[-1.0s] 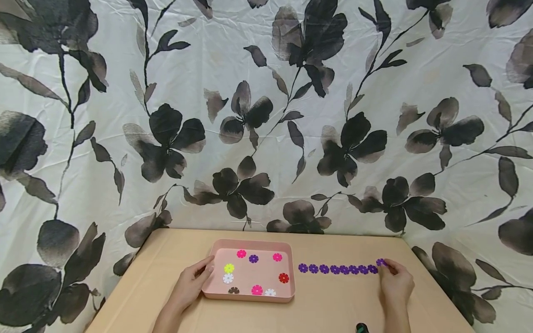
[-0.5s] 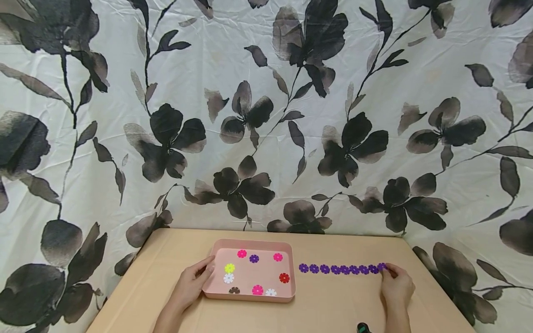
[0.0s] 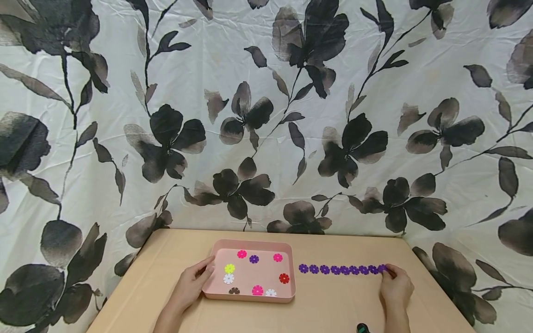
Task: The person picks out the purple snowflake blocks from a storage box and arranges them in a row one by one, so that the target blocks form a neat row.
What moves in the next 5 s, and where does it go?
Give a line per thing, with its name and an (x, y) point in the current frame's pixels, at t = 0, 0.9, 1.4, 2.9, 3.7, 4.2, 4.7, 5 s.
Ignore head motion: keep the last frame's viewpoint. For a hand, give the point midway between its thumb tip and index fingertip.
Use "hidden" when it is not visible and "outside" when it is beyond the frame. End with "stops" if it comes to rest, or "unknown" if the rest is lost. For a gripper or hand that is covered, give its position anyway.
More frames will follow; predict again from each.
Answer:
purple snowflake block: (254, 259) (254, 259) (254, 259) (254, 259) (266, 263) (305, 247) (347, 243) (371, 251)
right hand: (388, 270) (370, 253) (321, 243) (247, 264) (262, 265) (303, 249) (347, 245) (372, 252)

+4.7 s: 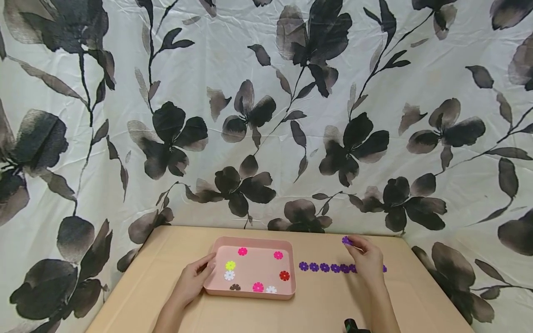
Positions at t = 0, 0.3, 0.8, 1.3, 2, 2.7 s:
purple snowflake block: (346, 240) (370, 248) (388, 260) (390, 265) stops
right hand: (347, 242) (371, 249) (393, 262) (395, 267) stops

